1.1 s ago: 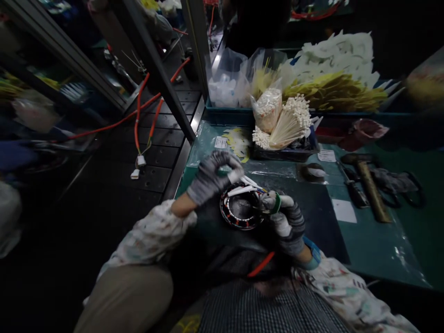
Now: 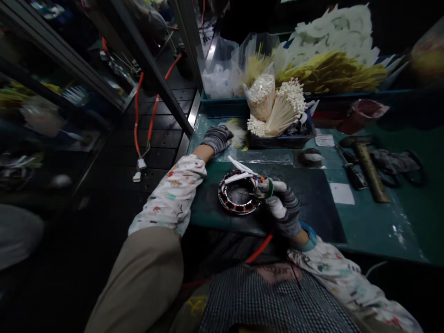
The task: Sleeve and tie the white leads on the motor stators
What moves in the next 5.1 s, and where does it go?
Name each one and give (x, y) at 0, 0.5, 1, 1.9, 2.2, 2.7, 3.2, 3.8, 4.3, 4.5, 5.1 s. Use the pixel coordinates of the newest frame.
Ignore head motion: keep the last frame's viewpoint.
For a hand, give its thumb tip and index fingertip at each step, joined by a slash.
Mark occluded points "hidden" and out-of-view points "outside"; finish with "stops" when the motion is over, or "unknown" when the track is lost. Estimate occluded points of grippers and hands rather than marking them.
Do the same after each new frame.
motor stator with white leads and orange cable: (239, 191) (241, 192) (242, 192) (247, 206) (251, 211) (255, 208) (255, 207) (270, 207) (264, 195) (247, 184) (246, 183)
left hand: (231, 141)/(230, 139) (221, 135)/(219, 127) (251, 224)/(249, 204) (240, 233)/(246, 188) (244, 234)/(247, 193) (255, 231)/(264, 199) (265, 239)/(250, 200) (273, 227)/(270, 190) (261, 211)/(261, 170) (246, 192)/(241, 164) (245, 205)/(252, 197)
right hand: (262, 196)/(261, 188) (279, 190)/(273, 184) (280, 188)/(274, 182) (246, 225)/(236, 218) (249, 229)/(238, 225) (260, 222)/(268, 186) (260, 223)/(272, 189) (277, 227)/(264, 214) (270, 205)/(257, 196) (259, 183)/(249, 185) (298, 109)/(312, 101)

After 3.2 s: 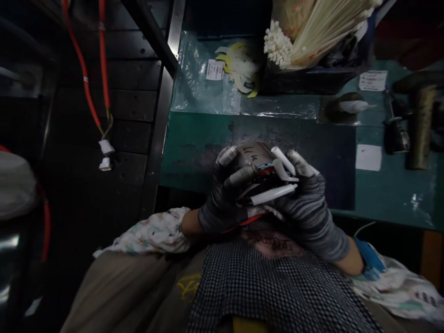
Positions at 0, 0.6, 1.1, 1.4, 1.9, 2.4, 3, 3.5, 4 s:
motor stator with white leads and orange cable: (259, 174) (277, 173) (273, 159) (251, 144) (251, 143) (253, 144) (254, 145) (251, 144) (251, 145)
white cable tie: hidden hidden hidden hidden hidden (321, 183) (268, 181) (258, 169) (262, 167)
left hand: (268, 210)/(256, 166) (279, 196)/(285, 153) (267, 178)/(277, 123) (249, 154)/(247, 113) (247, 171)/(257, 161) (246, 163)/(255, 161) (261, 170)/(254, 162) (267, 168)/(259, 166) (264, 169)/(255, 166)
right hand: (263, 191)/(287, 150) (281, 195)/(269, 180) (279, 171)/(263, 159) (269, 143)/(254, 145) (363, 1)/outside (394, 115)/(393, 110) (285, 209)/(267, 199) (260, 146)/(254, 150) (266, 151)/(262, 150)

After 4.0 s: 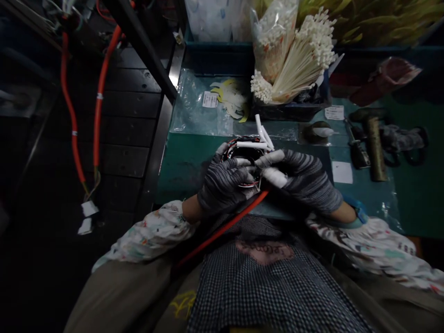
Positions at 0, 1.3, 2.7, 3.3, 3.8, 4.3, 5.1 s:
white cable tie: (255, 183) (258, 192) (280, 148) (286, 148) stops
white cable tie: hidden hidden hidden (274, 182) (256, 192) (251, 185) (253, 182)
left hand: (257, 185)/(249, 183) (239, 182)/(250, 178) (249, 182)/(243, 178) stops
right hand: (258, 169)/(255, 168) (260, 160)/(270, 134) (261, 97)/(267, 91) (324, 173)/(318, 177) (269, 212)/(258, 203) (256, 163)/(247, 163) (256, 175)/(252, 173)

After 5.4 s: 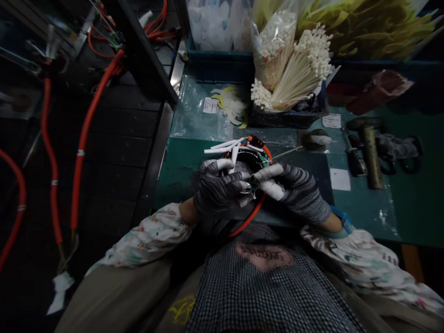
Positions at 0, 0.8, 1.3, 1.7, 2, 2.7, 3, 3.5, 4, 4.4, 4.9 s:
motor stator with white leads and orange cable: (246, 170) (247, 170) (247, 170) (244, 171) (246, 169) (244, 165) (250, 189) (253, 190) (271, 184) (282, 174) (281, 171)
white cable tie: (285, 153) (287, 153) (285, 153) (289, 142) (279, 151) (280, 151) (295, 210) (300, 215) (304, 194) (300, 184) (291, 207)
white cable tie: (253, 189) (254, 187) (252, 183) (254, 179) (251, 192) (241, 184) (265, 234) (274, 245) (287, 227) (299, 217) (275, 215)
small translucent glue bottle: (320, 140) (320, 140) (320, 140) (320, 140) (320, 140) (290, 190) (272, 220) (278, 221) (301, 208) (309, 200) (311, 188)
left hand: (251, 191)/(244, 186) (253, 192)/(244, 186) (250, 197)/(245, 187) (253, 191)/(248, 188) (220, 189)/(213, 159) (237, 152)/(240, 140) (244, 201)/(250, 173) (240, 221)/(253, 186) (285, 190)/(285, 165) (310, 161)/(304, 161) (319, 142)/(283, 148)
right hand: (256, 182)/(254, 179) (258, 180)/(256, 177) (254, 199)/(252, 194) (264, 157)/(255, 159) (344, 146)/(347, 143) (287, 197)/(288, 186) (265, 224)/(264, 209) (268, 220)/(263, 214) (288, 208)/(288, 201) (297, 197)/(298, 192) (300, 185)/(301, 180)

